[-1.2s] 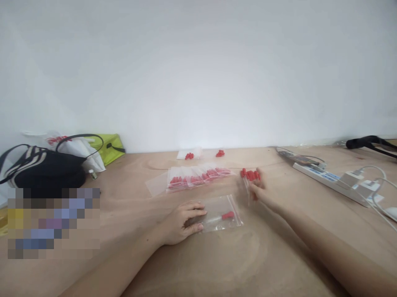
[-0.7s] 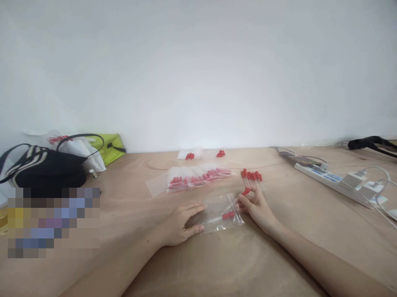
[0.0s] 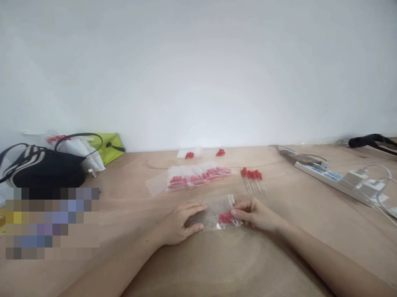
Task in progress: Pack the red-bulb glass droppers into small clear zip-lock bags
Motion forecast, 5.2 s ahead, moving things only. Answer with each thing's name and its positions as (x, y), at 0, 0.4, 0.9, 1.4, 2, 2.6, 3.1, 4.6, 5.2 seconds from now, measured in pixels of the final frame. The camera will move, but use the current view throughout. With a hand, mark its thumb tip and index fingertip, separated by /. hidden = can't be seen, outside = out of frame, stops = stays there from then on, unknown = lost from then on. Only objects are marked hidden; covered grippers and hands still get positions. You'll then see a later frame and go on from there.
red-bulb glass dropper: hidden hidden (252, 179) (250, 191) (227, 205) (215, 211) (215, 211) hidden hidden
red-bulb glass dropper: hidden hidden hidden (243, 180) (243, 180) (243, 180) (247, 180) (219, 209) (214, 207)
left hand: (202, 228)/(208, 208) (202, 228)/(209, 211) (203, 228)/(208, 212) (202, 227)/(208, 212) (202, 227)/(208, 207) (202, 227)/(207, 214) (201, 227)/(204, 216) (202, 227)/(206, 208) (202, 227)/(210, 214)
right hand: (231, 213)/(236, 225) (247, 186)/(248, 189) (244, 178)/(248, 181) (245, 190)/(256, 171) (232, 199)/(233, 200) (244, 182)/(243, 181) (249, 186)/(244, 179) (225, 202)/(227, 206) (253, 178)/(256, 177)

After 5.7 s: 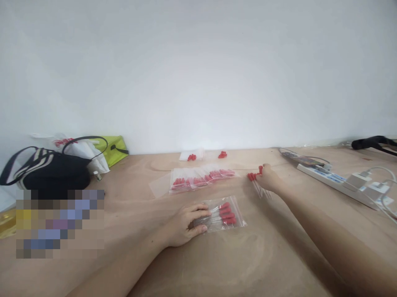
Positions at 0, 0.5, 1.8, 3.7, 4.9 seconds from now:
clear zip-lock bag: (221, 214) (221, 214) (219, 212) (232, 173) (233, 172)
clear zip-lock bag: (161, 186) (161, 186) (161, 186) (156, 213) (214, 223)
red-bulb glass dropper: (262, 177) (247, 196) (220, 206) hidden hidden
left hand: (206, 229)/(213, 216) (205, 228)/(214, 213) (205, 228)/(213, 208) (183, 240)/(176, 244) (215, 242)/(218, 218)
right hand: (255, 176)/(258, 170) (244, 190)/(252, 185) (233, 201)/(234, 197) (238, 177)/(240, 184) (257, 185)/(264, 172)

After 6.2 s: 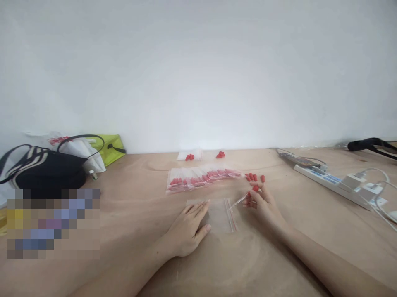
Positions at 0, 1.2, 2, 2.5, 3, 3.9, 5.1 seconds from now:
clear zip-lock bag: (211, 217) (210, 214) (215, 214) (214, 215) (221, 214) stops
red-bulb glass dropper: (244, 198) (227, 213) (223, 214) (220, 218) (223, 216) stops
red-bulb glass dropper: hidden hidden hidden hidden (264, 186) (254, 190) (223, 212)
left hand: (209, 226)/(211, 203) (209, 225)/(210, 202) (200, 228)/(205, 213) (200, 228)/(208, 214) (200, 226)/(207, 217) (201, 226)/(207, 214) (200, 223)/(208, 210)
right hand: (248, 190)/(251, 186) (232, 218)/(230, 215) (229, 219)/(235, 217) (231, 221)/(231, 221) (247, 199)/(251, 204) (251, 190)/(260, 174) (236, 203)/(237, 210)

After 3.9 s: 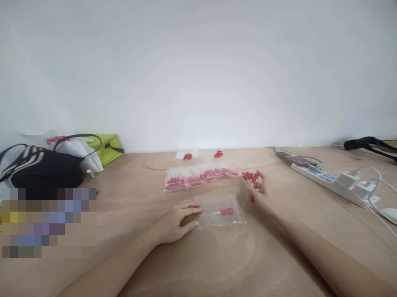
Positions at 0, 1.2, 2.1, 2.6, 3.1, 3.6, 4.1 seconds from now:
red-bulb glass dropper: (250, 189) (219, 211) stops
red-bulb glass dropper: hidden (255, 183) (256, 185) (250, 188) (233, 196) (220, 204) (214, 203)
left hand: (197, 224)/(203, 212) (197, 222)/(204, 209) (198, 222)/(205, 211) (198, 222)/(204, 211) (197, 220)/(202, 207) (197, 220)/(200, 203) (196, 221)/(205, 209)
right hand: (247, 189)/(257, 172) (232, 202)/(233, 208) (254, 183)/(257, 184) (249, 188)/(263, 171) (238, 190)/(241, 186) (228, 200)/(232, 201) (250, 181)/(252, 183)

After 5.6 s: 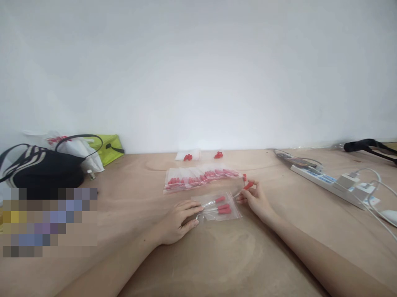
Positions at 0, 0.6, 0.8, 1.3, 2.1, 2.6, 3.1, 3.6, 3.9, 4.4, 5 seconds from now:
clear zip-lock bag: (215, 207) (215, 207) (215, 207) (215, 207) (215, 206) (211, 205) (211, 204) (209, 206) (210, 206) (211, 207) (211, 215)
red-bulb glass dropper: (242, 192) (217, 203) (215, 204) hidden hidden hidden hidden hidden hidden hidden hidden
red-bulb glass dropper: (245, 183) (245, 183) (245, 183) (247, 184) (248, 191) (241, 194) (223, 205) (214, 210) (215, 210) (218, 211) hidden
right hand: (240, 189)/(247, 183) (228, 202)/(227, 202) (228, 203)/(228, 209) (248, 186)/(251, 183) (245, 193)/(250, 176) (239, 193)/(247, 188) (230, 202)/(235, 202) (228, 211)/(231, 211) (230, 209)/(234, 212) (231, 206)/(235, 210) (236, 215)/(232, 205)

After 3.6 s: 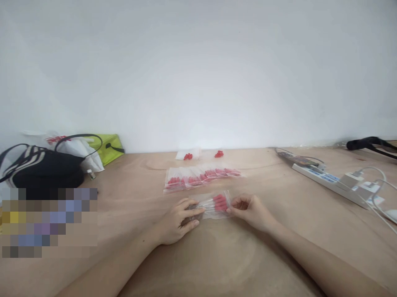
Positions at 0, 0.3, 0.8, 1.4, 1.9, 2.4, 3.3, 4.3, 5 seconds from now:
clear zip-lock bag: (210, 206) (211, 206) (211, 207) (212, 215) (203, 211) (203, 207) (203, 202) (204, 201) (201, 199)
left hand: (196, 222)/(206, 212) (196, 217)/(206, 207) (198, 225)/(205, 207) (193, 218)/(205, 213) (210, 239)/(212, 214) (197, 231)/(206, 209) (194, 220)/(198, 214) (194, 215)/(194, 216) (198, 212)/(200, 212)
right hand: (229, 211)/(232, 211) (231, 209)/(234, 212) (232, 206)/(235, 209) (237, 215)/(232, 205) (225, 221)/(219, 222) (225, 221)/(214, 218) (217, 211)/(215, 211) (214, 214)/(212, 213) (202, 210)/(205, 211)

